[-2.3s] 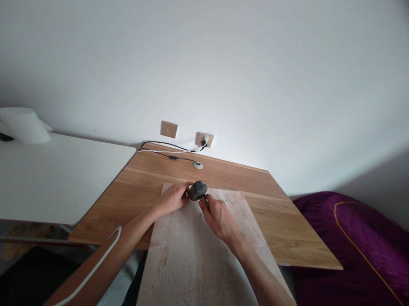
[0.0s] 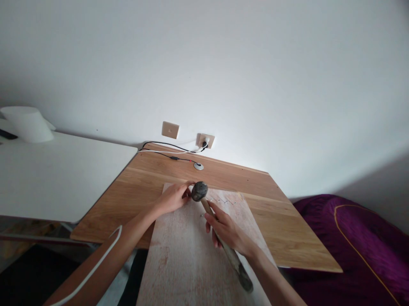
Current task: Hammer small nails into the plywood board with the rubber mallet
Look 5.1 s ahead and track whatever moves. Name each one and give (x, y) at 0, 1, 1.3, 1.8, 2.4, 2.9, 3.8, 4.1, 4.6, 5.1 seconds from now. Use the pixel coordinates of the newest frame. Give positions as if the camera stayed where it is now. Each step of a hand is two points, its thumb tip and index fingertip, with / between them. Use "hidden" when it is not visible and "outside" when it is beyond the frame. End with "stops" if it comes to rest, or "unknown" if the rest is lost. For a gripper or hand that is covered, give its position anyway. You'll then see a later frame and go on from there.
black rubber mallet with wooden handle: (206, 204) (203, 204) (202, 204) (203, 206) (264, 184) (205, 201) (233, 191) (205, 204) (208, 203) (231, 187)
left hand: (188, 197)/(197, 184) (186, 198)/(196, 180) (187, 198)/(197, 181) (185, 197)/(195, 182) (192, 203)/(193, 174) (192, 200)/(194, 177) (197, 211)/(193, 171) (194, 207)/(194, 173) (189, 197)/(198, 183) (195, 206)/(194, 173)
right hand: (205, 214)/(201, 209) (205, 212)/(203, 219) (201, 215)/(207, 226) (206, 213)/(204, 220) (251, 201)/(237, 195) (210, 210)/(206, 216) (235, 204)/(227, 204) (211, 212)/(211, 222) (212, 210)/(210, 218) (233, 201)/(224, 201)

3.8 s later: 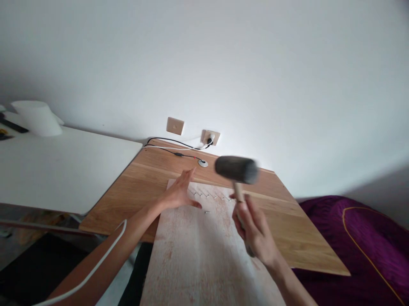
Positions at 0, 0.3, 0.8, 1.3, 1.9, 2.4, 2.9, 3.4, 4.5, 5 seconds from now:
black rubber mallet with wooden handle: (238, 189) (209, 201) (212, 200) (237, 184) (212, 199) (258, 177) (222, 188) (221, 194) (232, 199) (229, 221)
left hand: (201, 208)/(197, 168) (198, 203)/(198, 170) (193, 193)/(202, 180) (199, 202)/(198, 170) (194, 193)/(200, 173) (197, 200)/(199, 171) (197, 201)/(201, 174) (194, 194)/(202, 183) (201, 198)/(202, 176) (194, 192)/(198, 189)
right hand: (241, 201)/(232, 201) (215, 209)/(215, 218) (217, 207)/(214, 215) (239, 198)/(229, 199) (216, 208)/(211, 214) (254, 193)/(241, 188) (227, 201)/(221, 202) (226, 205)/(220, 206) (236, 211)/(229, 211) (238, 233)/(231, 230)

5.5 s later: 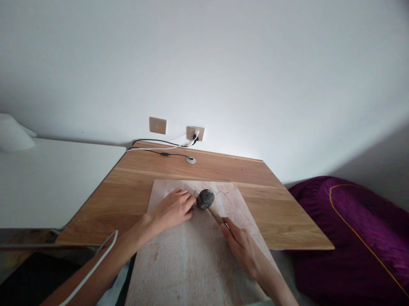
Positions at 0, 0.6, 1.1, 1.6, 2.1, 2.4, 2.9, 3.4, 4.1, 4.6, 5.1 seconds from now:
black rubber mallet with wooden handle: (215, 214) (214, 213) (214, 213) (213, 214) (202, 204) (190, 193) (192, 189) (188, 195) (190, 193) (193, 194) (185, 198)
small metal nail: (192, 206) (190, 201) (172, 190) (176, 190) (176, 190) (174, 191) (174, 190) hidden hidden (175, 189) hidden
left hand: (192, 210)/(193, 208) (184, 205)/(189, 204) (168, 193)/(176, 192) (173, 192)/(179, 192) (174, 194)/(178, 187) (173, 193)/(177, 189) (174, 194)/(178, 184) (177, 196)/(178, 183) (174, 193)/(176, 188) (175, 193)/(179, 180) (178, 197)/(177, 175)

